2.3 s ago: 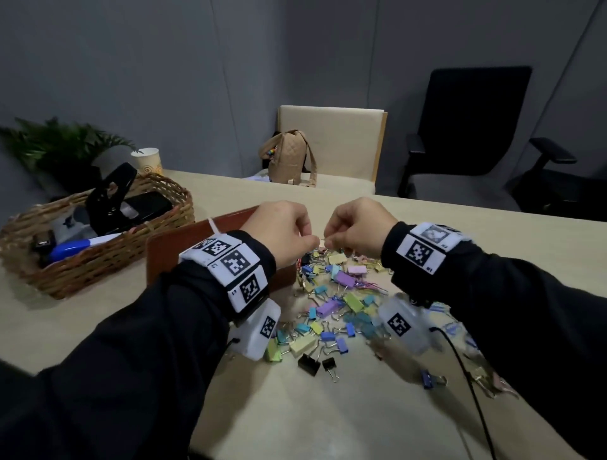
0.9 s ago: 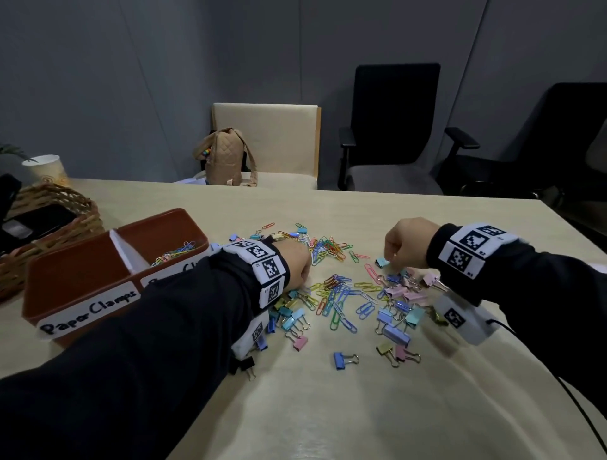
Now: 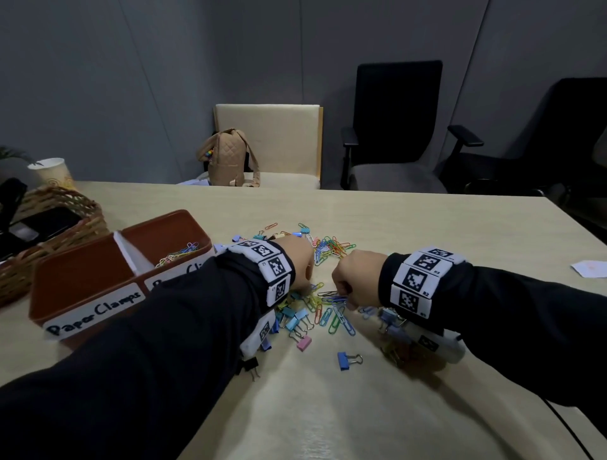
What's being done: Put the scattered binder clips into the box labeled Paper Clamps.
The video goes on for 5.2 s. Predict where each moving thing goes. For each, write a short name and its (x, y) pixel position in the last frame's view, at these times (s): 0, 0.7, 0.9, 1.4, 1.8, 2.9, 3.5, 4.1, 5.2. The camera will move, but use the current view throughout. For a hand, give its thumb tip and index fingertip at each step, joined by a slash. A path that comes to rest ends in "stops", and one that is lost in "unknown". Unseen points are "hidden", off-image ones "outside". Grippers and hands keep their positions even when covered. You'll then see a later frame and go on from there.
small bunch of blue and yellow paper clips: hidden (345, 272) (355, 265) (361, 247) (292, 220) hidden hidden hidden hidden
left hand: (311, 290)/(303, 282) (321, 275)/(309, 275) (334, 307)/(308, 288) (330, 280)/(318, 283) (256, 232)/(260, 242) (232, 269)/(227, 270) (274, 307)/(297, 300) (249, 292)/(259, 303) (316, 306)/(321, 300)
right hand: (345, 302)/(343, 290) (354, 271)/(352, 270) (360, 267)/(361, 265) (364, 254)/(370, 251) (301, 232)/(305, 232) (241, 245)/(239, 240) (316, 294)/(295, 288) (309, 282)/(284, 292) (346, 308)/(339, 303)

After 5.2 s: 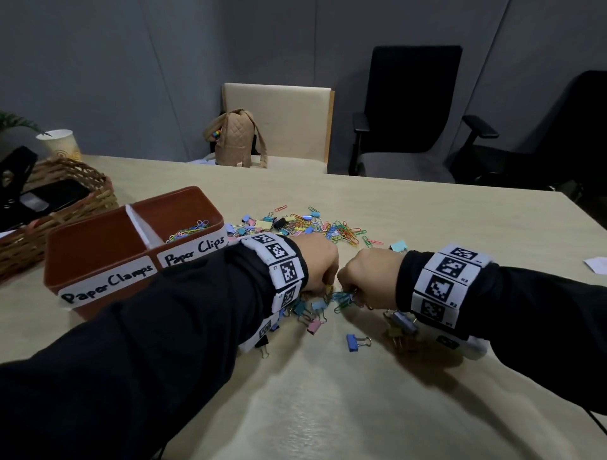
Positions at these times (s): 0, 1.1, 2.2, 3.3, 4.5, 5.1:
left hand: (326, 288)/(331, 283) (343, 287)/(344, 282) (261, 226)/(260, 223) (232, 232)/(220, 240) (340, 286)/(333, 283) (329, 254)/(337, 264)
right hand: (356, 292)/(349, 287) (355, 301)/(347, 268) (348, 252)/(345, 259) (249, 217)/(250, 219) (379, 292)/(377, 291) (401, 248)/(389, 252)

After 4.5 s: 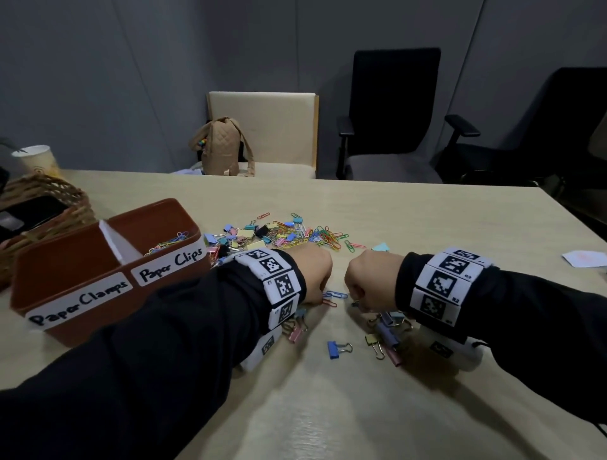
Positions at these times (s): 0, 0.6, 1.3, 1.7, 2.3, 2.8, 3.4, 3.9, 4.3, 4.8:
small bunch of blue and pink paper clips: hidden (370, 261) hidden hidden (370, 261) (389, 252) hidden hidden hidden (401, 262)
left hand: (322, 293)/(315, 289) (308, 261)/(315, 271) (340, 295)/(336, 292) (318, 255)/(315, 265) (302, 249)/(315, 260) (319, 271)/(303, 274) (306, 298)/(292, 293) (336, 252)/(320, 265) (363, 275)/(366, 277) (358, 287)/(341, 284)
right hand: (361, 297)/(359, 295) (381, 251)/(369, 256) (366, 316)/(381, 296) (370, 301)/(381, 303) (374, 257)/(375, 262) (383, 242)/(375, 239) (361, 315)/(369, 301) (395, 233)/(396, 242) (402, 249)/(394, 250) (389, 277)/(389, 271)

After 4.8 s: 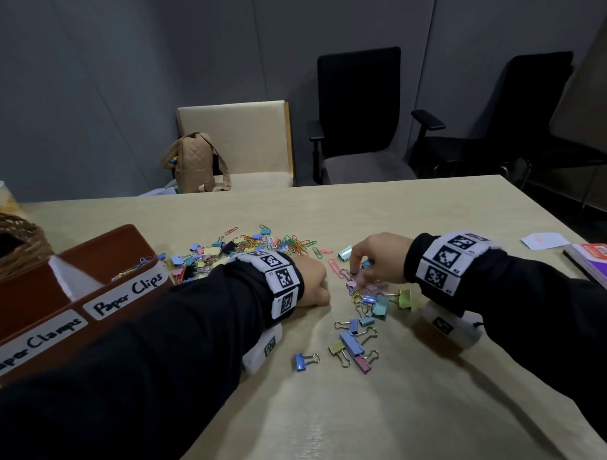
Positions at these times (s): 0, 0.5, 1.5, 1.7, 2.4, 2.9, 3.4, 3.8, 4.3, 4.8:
small bunch of blue and pink paper clips: (365, 265) hidden hidden hidden hidden hidden (391, 238) (402, 243) (356, 240) (307, 236)
pink paper clip: hidden hidden hidden hidden (335, 268) (336, 279) (336, 283) (337, 281) (330, 281) hidden
left hand: (325, 294)/(310, 292) (314, 270)/(302, 281) (354, 292)/(340, 276) (354, 291)/(345, 282) (310, 243)/(305, 256) (329, 280)/(325, 271) (327, 279)/(325, 278) (327, 277)/(327, 273) (332, 277)/(314, 279) (295, 260)/(287, 281)
right hand: (355, 281)/(355, 274) (359, 274)/(362, 275) (369, 276)/(373, 265) (359, 261)/(363, 254) (358, 293)/(359, 281) (358, 279)/(370, 281) (379, 228)/(385, 229) (394, 237)/(388, 236) (374, 257)/(378, 264) (387, 288)/(396, 273)

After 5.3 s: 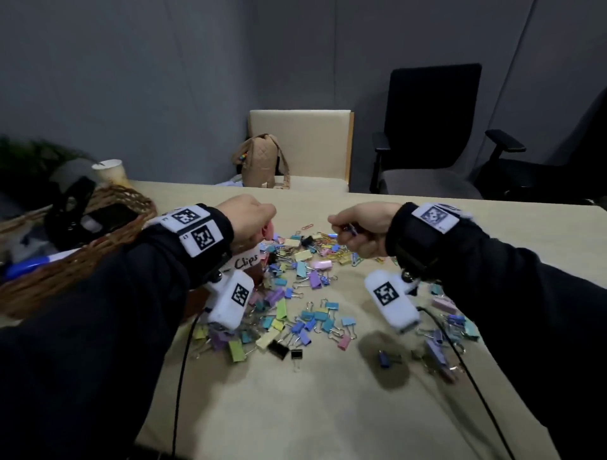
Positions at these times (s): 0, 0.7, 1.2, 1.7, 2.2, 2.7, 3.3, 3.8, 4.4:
small bunch of blue and pink paper clips: (349, 230) (228, 224) hidden hidden hidden hidden hidden hidden hidden
bunch of red, green and orange paper clips: hidden hidden hidden hidden (368, 280) (364, 270) (371, 255) (318, 213) (227, 227)
small bunch of blue and pale paper clips: hidden hidden hidden hidden hidden hidden (347, 273) (281, 225) hidden
left hand: (268, 212)/(269, 238) (221, 235)/(219, 237) (251, 246)/(240, 242) (290, 232)/(278, 229) (355, 283)/(354, 258) (351, 279)/(346, 267) (345, 273)/(349, 271) (283, 225)/(284, 224) (213, 231)/(217, 225)
right hand: (330, 221)/(342, 229) (235, 223)/(220, 227) (325, 227)/(317, 229) (358, 271)/(345, 248) (382, 272)/(374, 248) (367, 292)/(371, 274) (381, 272)/(382, 262) (317, 232)/(323, 226) (235, 232)/(236, 224)

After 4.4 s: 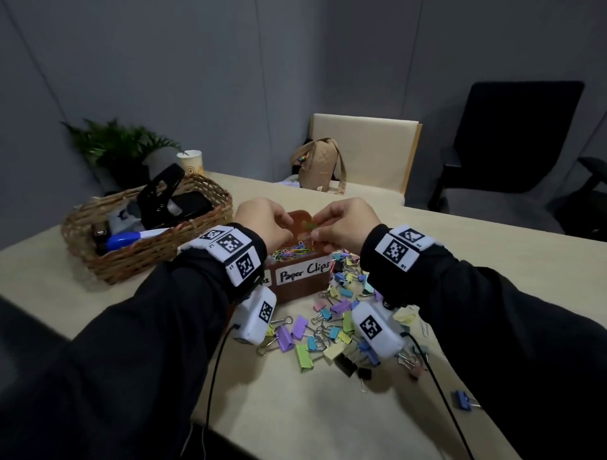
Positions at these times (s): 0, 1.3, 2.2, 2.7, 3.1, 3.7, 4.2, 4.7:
brown two-compartment labeled box: (270, 261) (242, 245) (244, 256) stops
small bunch of mixed-color paper clips: hidden hidden hidden (469, 329) (472, 331) (500, 291) (513, 280) (537, 297)
large light pink binder clip: (470, 335) (470, 335) (470, 335) (470, 335) (470, 335) (470, 335) (470, 335) (478, 346)
left hand: (291, 232)/(297, 228) (344, 241)/(345, 245) (434, 332)/(432, 306) (408, 302)/(411, 306) (455, 364)/(442, 336) (437, 302)/(437, 318) (460, 332)/(450, 325) (472, 341)/(477, 339)
right hand: (313, 237)/(315, 229) (359, 298)/(348, 288) (480, 348)/(448, 309) (475, 336)/(464, 321) (479, 338)/(472, 321) (489, 303)/(492, 296) (505, 277)/(500, 269) (515, 270)/(527, 284)

